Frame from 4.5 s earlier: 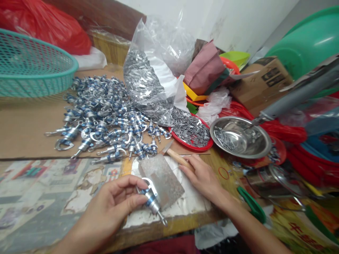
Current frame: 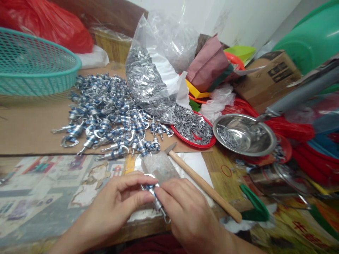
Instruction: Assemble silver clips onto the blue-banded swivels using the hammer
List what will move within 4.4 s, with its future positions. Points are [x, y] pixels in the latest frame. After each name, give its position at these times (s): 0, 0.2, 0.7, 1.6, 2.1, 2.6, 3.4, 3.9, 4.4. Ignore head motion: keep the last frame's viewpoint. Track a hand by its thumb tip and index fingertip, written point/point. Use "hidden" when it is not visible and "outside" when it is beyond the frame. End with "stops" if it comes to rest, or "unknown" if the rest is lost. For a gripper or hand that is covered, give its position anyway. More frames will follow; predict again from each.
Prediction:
wooden-handled hammer: [199, 180] [199, 180] [194, 172] [188, 165] [203, 177] stops
blue-banded swivel: [155, 196] [155, 198] [155, 197] [69, 183] outside stops
blue-banded swivel: [91, 140] [91, 140] [91, 140] [91, 140] [120, 161] [157, 187] [160, 195] [164, 200] [161, 198]
left hand: [155, 192]/[159, 184] [154, 193]/[161, 190] [154, 192]/[146, 181] unknown
right hand: [162, 199]/[151, 196] [175, 198]/[158, 188] [197, 187]/[191, 167] [191, 168]/[187, 159] [185, 131]/[187, 126] [198, 128]/[193, 125] [168, 208]/[162, 199] [173, 208]/[160, 211] [180, 162]/[175, 162]

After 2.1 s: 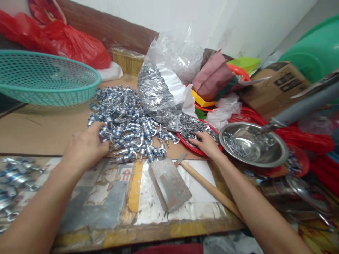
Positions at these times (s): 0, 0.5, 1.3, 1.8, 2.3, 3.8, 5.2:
wooden-handled hammer: [207, 185] [207, 185] [207, 185] [207, 185] [207, 185] [207, 185] [196, 169]
blue-banded swivel: [132, 164] [164, 190] [167, 197] [171, 203] [168, 200] [158, 195] [163, 201]
right hand: [191, 138]/[194, 134] [204, 135]/[199, 133] [174, 210]/[169, 201] [179, 211]/[166, 212] [186, 169]/[181, 169] [178, 209]/[164, 203] [198, 180]/[189, 163]

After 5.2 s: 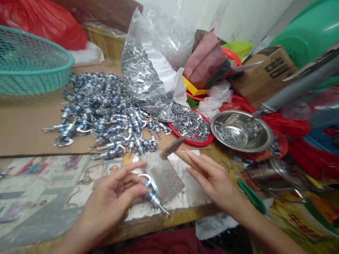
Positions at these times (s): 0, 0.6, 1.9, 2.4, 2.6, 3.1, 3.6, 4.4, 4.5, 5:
wooden-handled hammer: [188, 159] [199, 163] [199, 163] [199, 163] [199, 163] [199, 163] [199, 163] [183, 154] [183, 156] [193, 180]
blue-banded swivel: [153, 196] [157, 189] [156, 191] [161, 196] [157, 205] [155, 197] stops
small silver clip: hidden hidden [164, 164] [164, 164] [164, 164] [164, 164] [151, 179] [154, 185] stops
left hand: [148, 184]/[146, 166] [147, 193]/[155, 188] [152, 194]/[166, 189] [151, 199]/[160, 199] [152, 203]/[155, 200] [151, 187]/[148, 163] [150, 185]/[145, 156] [151, 186]/[146, 159] [151, 186]/[146, 159] [152, 186]/[142, 156]
right hand: [190, 171]/[181, 154] [192, 129]/[190, 131] [166, 188]/[160, 197] [175, 208]/[162, 210] [165, 209]/[160, 209] [162, 163]/[162, 150] [162, 184]/[150, 184] [184, 166]/[176, 157] [186, 161]/[185, 155] [207, 201]/[186, 182]

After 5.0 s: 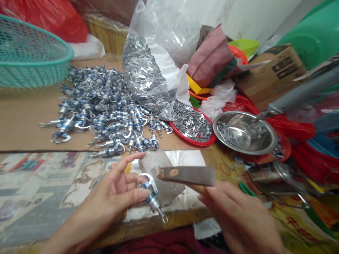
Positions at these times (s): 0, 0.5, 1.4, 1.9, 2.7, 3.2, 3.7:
wooden-handled hammer: [196, 183] [188, 157] [206, 182] stops
blue-banded swivel: [153, 198] [158, 194] [155, 193] [157, 196] [153, 200] [151, 197] [152, 197]
left hand: [152, 188]/[143, 156] [154, 192]/[152, 189] [158, 192]/[158, 174] [154, 194]/[159, 198] [156, 196]/[149, 170] [152, 195]/[143, 168] [153, 194]/[143, 167]
right hand: [210, 206]/[188, 185] [187, 165]/[181, 152] [163, 190]/[159, 192] [171, 210]/[158, 212] [194, 131]/[193, 130] [170, 167]/[167, 172] [159, 173]/[151, 173]

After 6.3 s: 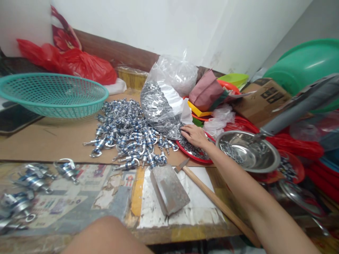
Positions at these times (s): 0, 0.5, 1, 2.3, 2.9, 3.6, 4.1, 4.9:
blue-banded swivel: [129, 164] [129, 164] [133, 161] [169, 197] [168, 203] [162, 211] stops
right hand: [183, 134]/[183, 129] [190, 143]/[191, 138] [202, 136]/[198, 137] [177, 191]/[168, 190] [172, 201]/[175, 187] [176, 212]/[162, 204] [193, 159]/[187, 158] [174, 179]/[168, 181]

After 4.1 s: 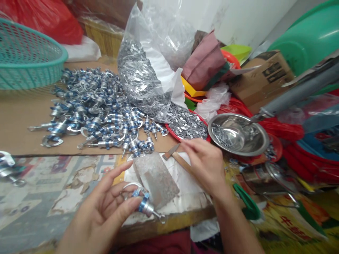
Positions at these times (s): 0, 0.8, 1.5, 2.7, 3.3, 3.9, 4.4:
wooden-handled hammer: [183, 163] [183, 163] [183, 163] [183, 163] [183, 163] [186, 167] [188, 186]
left hand: [141, 191]/[129, 165] [145, 191]/[133, 158] [144, 191]/[135, 160] [145, 191]/[138, 163] [144, 191]/[140, 162] [144, 192]/[150, 194] [145, 194]/[132, 181]
right hand: [184, 146]/[177, 145] [161, 172]/[153, 176] [154, 189]/[150, 193] [166, 174]/[165, 169] [154, 193]/[143, 193] [186, 176]/[181, 163] [208, 213]/[198, 189]

